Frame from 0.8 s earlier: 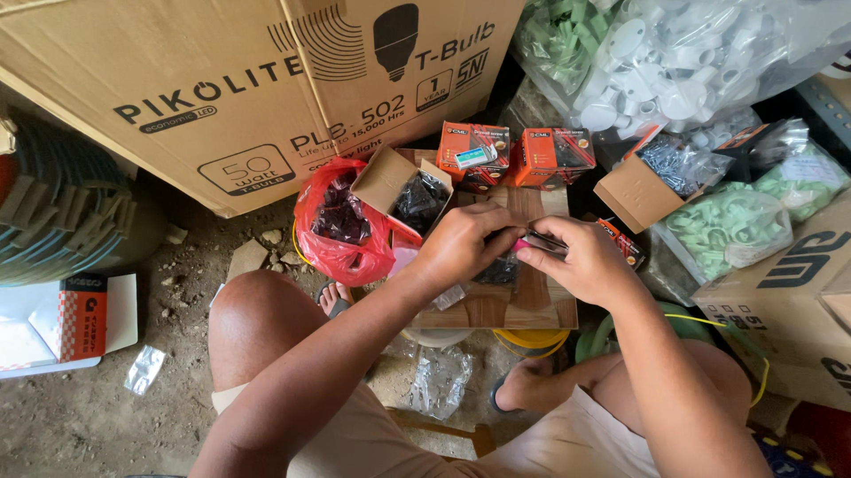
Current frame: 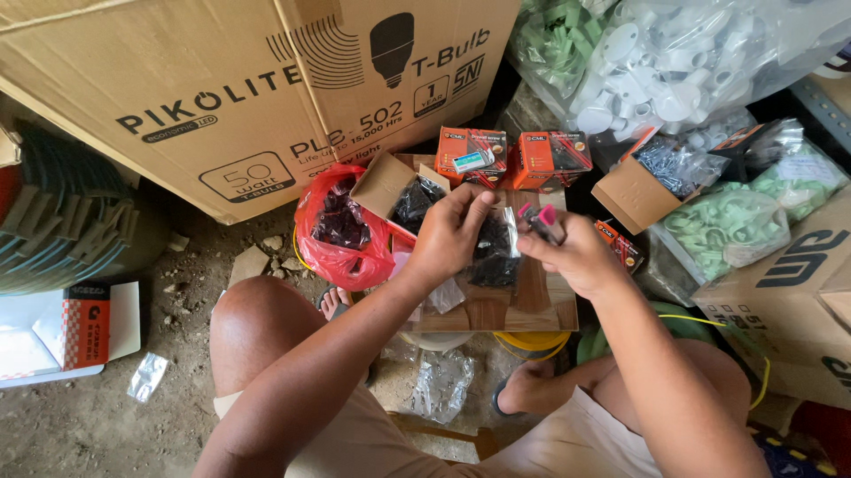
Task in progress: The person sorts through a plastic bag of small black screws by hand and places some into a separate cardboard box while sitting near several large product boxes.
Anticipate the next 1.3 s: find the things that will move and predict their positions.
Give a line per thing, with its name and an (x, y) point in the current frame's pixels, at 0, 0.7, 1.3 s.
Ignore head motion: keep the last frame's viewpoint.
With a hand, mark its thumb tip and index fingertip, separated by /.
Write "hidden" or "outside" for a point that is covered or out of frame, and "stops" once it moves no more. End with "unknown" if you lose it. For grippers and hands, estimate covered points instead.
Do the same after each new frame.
small pink stapler: (543, 223) (529, 243) (483, 280)
left hand: (491, 196)/(497, 203) (461, 269)/(455, 263) (448, 178)/(444, 171)
right hand: (521, 239)/(525, 238) (522, 251)/(529, 248) (475, 295)/(488, 282)

